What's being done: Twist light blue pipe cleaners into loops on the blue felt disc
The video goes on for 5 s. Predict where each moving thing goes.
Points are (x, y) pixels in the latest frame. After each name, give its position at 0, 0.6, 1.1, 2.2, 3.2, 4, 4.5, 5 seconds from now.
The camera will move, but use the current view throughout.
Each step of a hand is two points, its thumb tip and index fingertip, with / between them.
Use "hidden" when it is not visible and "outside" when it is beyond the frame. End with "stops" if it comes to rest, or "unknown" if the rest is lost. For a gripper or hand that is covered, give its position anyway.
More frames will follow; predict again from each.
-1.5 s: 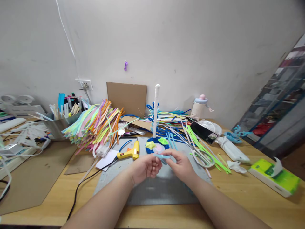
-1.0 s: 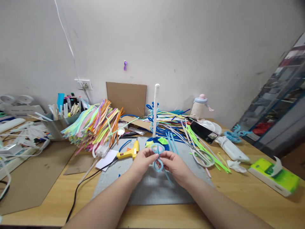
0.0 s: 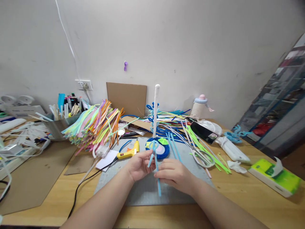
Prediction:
light blue looped pipe cleaner: (154, 159) (153, 158) (157, 160) (160, 161) (161, 163) (159, 159) (157, 159) (161, 160)
left hand: (153, 151)/(155, 154) (153, 151)/(154, 153) (157, 157)/(158, 159) (160, 161)/(161, 162) (162, 162)/(164, 161) (163, 157)/(159, 159) (159, 154)/(157, 155) (163, 158)/(160, 159)
right hand: (160, 180)/(154, 179) (163, 166)/(154, 165) (167, 158)/(163, 161) (167, 157)/(163, 158) (166, 151)/(165, 146) (165, 163)/(159, 159) (164, 179)/(156, 177) (168, 156)/(164, 148)

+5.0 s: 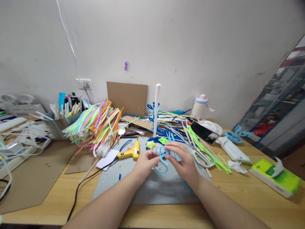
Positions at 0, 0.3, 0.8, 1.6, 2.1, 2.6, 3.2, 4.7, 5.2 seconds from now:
left hand: (164, 157)/(160, 159) (165, 160)/(161, 161) (166, 161)/(162, 162) (165, 159)/(161, 160) (162, 156)/(158, 157) (159, 157)/(157, 156) (159, 155)/(157, 155) (158, 153)/(159, 156) (161, 155)/(159, 157)
right hand: (168, 155)/(165, 148) (167, 155)/(165, 145) (167, 154)/(165, 151) (165, 154)/(163, 150) (170, 151)/(167, 148) (162, 161)/(163, 166) (163, 158)/(159, 157) (160, 162)/(159, 160) (162, 159)/(161, 160)

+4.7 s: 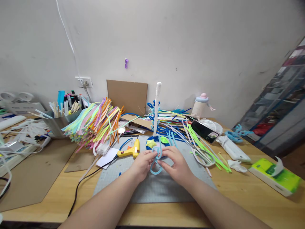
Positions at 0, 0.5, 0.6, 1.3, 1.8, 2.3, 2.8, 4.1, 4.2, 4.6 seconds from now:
left hand: (159, 152)/(159, 154) (162, 154)/(160, 156) (162, 154)/(160, 156) (163, 156)/(162, 153) stops
right hand: (161, 161)/(159, 158) (162, 158)/(161, 159) (162, 158)/(162, 159) (163, 155)/(163, 156) (164, 154)/(165, 154) (164, 153)/(165, 155) (164, 154)/(164, 155) (166, 150)/(167, 153) stops

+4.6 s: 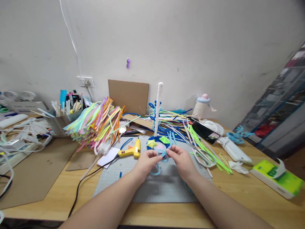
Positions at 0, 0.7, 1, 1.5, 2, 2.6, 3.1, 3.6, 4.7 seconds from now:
left hand: (165, 156)/(161, 158) (160, 150)/(165, 157) (164, 155)/(163, 159) (162, 154)/(162, 160) (163, 154)/(163, 159) (166, 157)/(164, 158) (165, 157)/(163, 161) (164, 155)/(163, 157) (163, 153)/(164, 157)

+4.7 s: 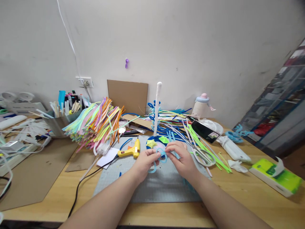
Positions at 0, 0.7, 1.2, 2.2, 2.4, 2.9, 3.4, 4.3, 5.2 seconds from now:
light blue looped pipe cleaner: (158, 158) (157, 160) (162, 169) (161, 165) (156, 162) (156, 163) (156, 161) (157, 161) (157, 157)
left hand: (162, 153)/(163, 157) (161, 154)/(159, 155) (162, 155)/(159, 156) (164, 156)/(160, 154) (164, 156)/(160, 155) (162, 154)/(160, 155) (163, 155)/(161, 156) (164, 158)/(162, 156) (162, 154)/(159, 152)
right hand: (168, 153)/(166, 153) (164, 154)/(164, 155) (161, 156)/(163, 158) (164, 153)/(164, 156) (163, 155)/(163, 157) (163, 155)/(163, 157) (164, 155)/(164, 157) (168, 154)/(165, 152) (167, 158)/(161, 151)

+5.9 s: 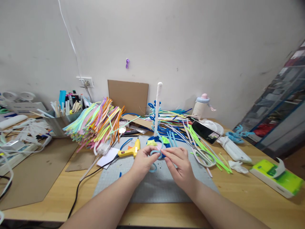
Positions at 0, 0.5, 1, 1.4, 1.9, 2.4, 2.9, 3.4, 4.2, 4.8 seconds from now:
light blue looped pipe cleaner: (157, 157) (157, 158) (157, 157) (158, 157) (159, 155) (157, 156) (156, 156) (158, 158) (165, 164) (163, 165)
left hand: (161, 154)/(159, 152) (161, 155)/(160, 152) (162, 155)/(162, 153) (162, 155)/(163, 154) (161, 155)/(159, 155) (154, 147)/(152, 145) (153, 148)/(152, 145) (157, 151)/(156, 149) (159, 160)/(156, 163) (161, 161)/(159, 161)
right hand: (167, 159)/(160, 152) (167, 159)/(160, 153) (165, 157)/(162, 153) (164, 156)/(164, 153) (164, 156)/(163, 155) (166, 152)/(166, 153) (166, 152)/(166, 153) (167, 151)/(166, 152) (167, 155)/(164, 157) (167, 156)/(164, 157)

